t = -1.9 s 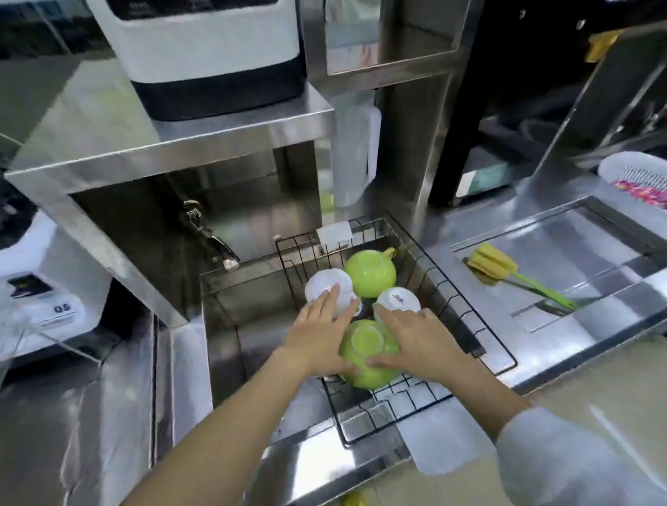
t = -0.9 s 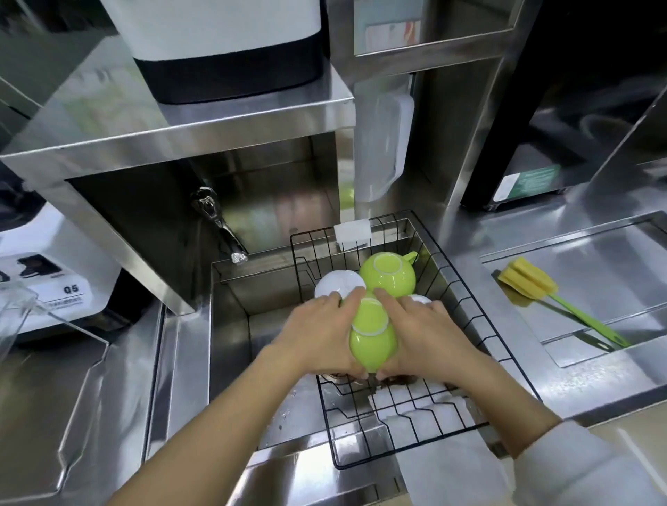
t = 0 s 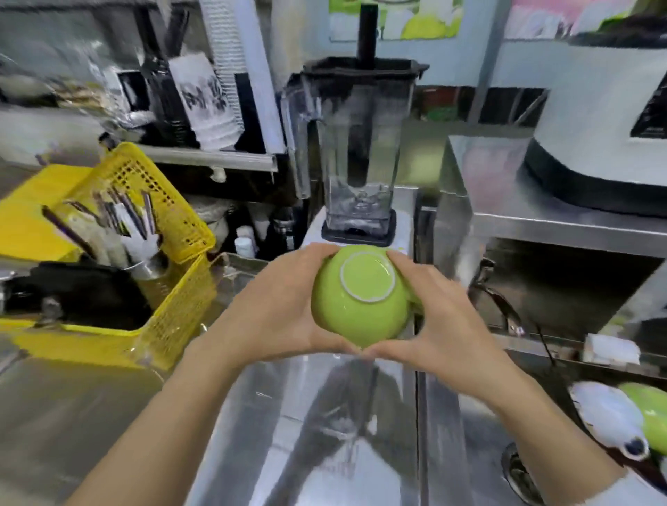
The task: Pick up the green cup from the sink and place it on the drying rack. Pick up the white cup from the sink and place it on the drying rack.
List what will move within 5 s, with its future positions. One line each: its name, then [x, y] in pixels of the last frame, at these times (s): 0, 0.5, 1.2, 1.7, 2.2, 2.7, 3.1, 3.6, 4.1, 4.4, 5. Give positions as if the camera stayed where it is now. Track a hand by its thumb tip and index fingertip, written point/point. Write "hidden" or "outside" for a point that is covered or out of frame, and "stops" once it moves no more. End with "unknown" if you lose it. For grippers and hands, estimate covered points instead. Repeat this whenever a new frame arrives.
green cup: [363, 295] [251, 286] [246, 287] stops
white cup with gold handle: outside outside outside outside outside outside outside [598, 360] [323, 337] [306, 361] [318, 359]
left hand: [366, 353]/[356, 251] [238, 321]/[245, 255] [253, 294]/[259, 241] [517, 372]/[504, 311] outside outside outside [628, 407]/[607, 325] [328, 382]/[313, 304] [315, 397]/[296, 334] [360, 377]/[315, 280]
right hand: [355, 358]/[380, 247] [231, 320]/[257, 256] [258, 317]/[275, 253] [489, 352]/[512, 289] outside outside outside [579, 393]/[596, 312] [297, 377]/[315, 290] [284, 398]/[292, 322] [336, 365]/[358, 287]

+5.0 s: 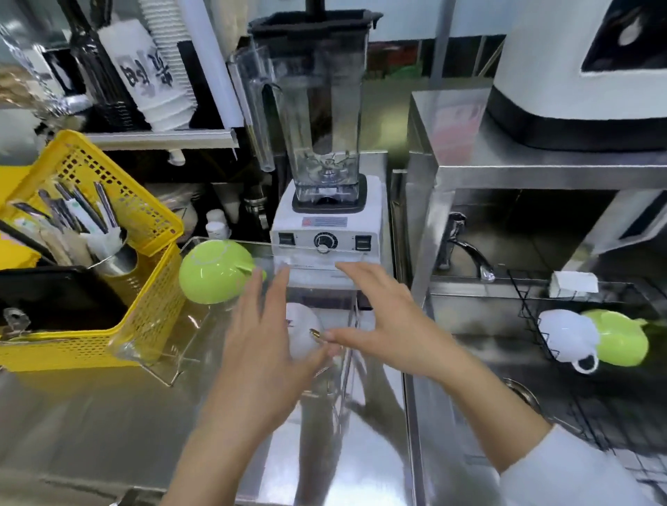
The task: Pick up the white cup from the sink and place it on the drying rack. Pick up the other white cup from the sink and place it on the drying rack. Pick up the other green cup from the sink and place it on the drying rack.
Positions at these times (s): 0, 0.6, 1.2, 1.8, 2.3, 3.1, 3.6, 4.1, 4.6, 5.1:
plain white cup: [568, 335] [568, 335] [578, 330] [613, 307] [450, 257] [192, 316] [198, 326] [206, 331] stops
left hand: [343, 338]/[287, 251] [604, 321]/[586, 288] [593, 334]/[574, 314] [615, 305]/[612, 278] [450, 250]/[449, 217] [179, 290]/[187, 289] [180, 293]/[191, 300] [359, 229]/[349, 209] [639, 299]/[617, 263] [636, 364]/[607, 309]
right hand: [318, 330]/[332, 253] [577, 328]/[592, 302] [564, 353]/[574, 333] [588, 330]/[615, 291] [407, 300]/[460, 231] [162, 352]/[199, 297] [179, 345]/[214, 298] [374, 260]/[393, 213] [626, 326]/[661, 294] [614, 372]/[644, 329]

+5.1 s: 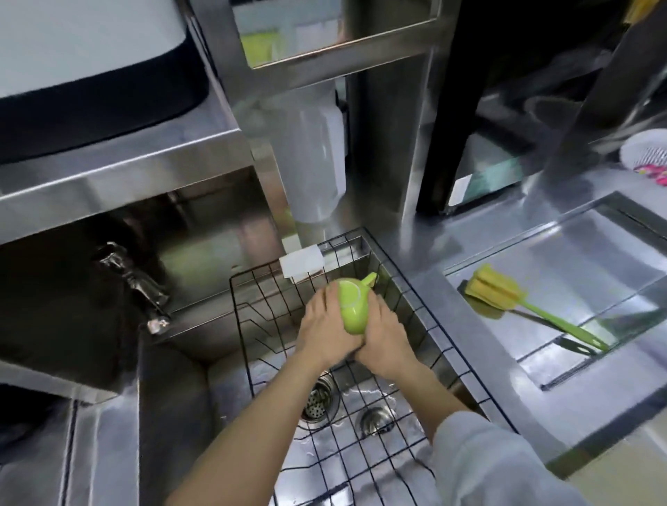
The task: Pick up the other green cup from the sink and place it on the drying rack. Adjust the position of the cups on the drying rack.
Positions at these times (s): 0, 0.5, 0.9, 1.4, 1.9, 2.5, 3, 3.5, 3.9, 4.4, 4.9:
green cup: [352, 306] [339, 310] [270, 303] outside outside outside outside outside outside outside outside
left hand: [364, 335]/[335, 281] [359, 332]/[323, 287] [298, 345]/[250, 271] outside outside outside outside outside outside outside outside
right hand: [350, 352]/[369, 288] [345, 347]/[353, 292] [271, 360]/[281, 276] outside outside outside outside outside outside outside outside

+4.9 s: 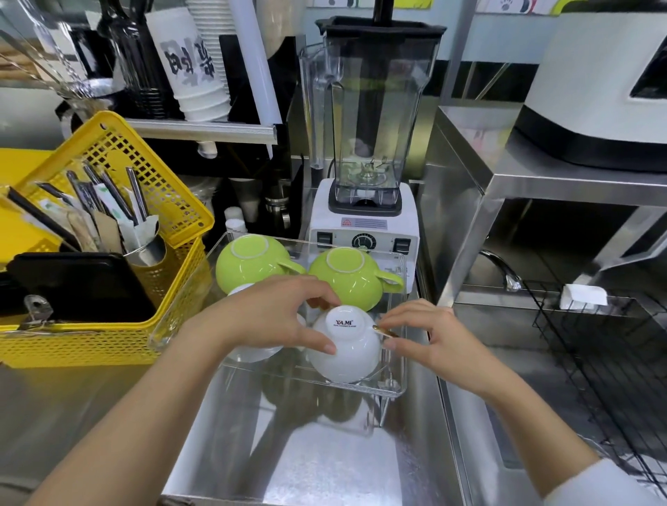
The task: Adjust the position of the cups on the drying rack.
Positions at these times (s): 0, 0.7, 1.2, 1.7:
left hand: [339, 349]/[346, 310] [264, 333]/[252, 276] [230, 257]/[226, 228] [253, 269]/[240, 230]
right hand: [377, 344]/[368, 331] [283, 312]/[301, 314] [290, 280]/[298, 273] [292, 268]/[306, 274]

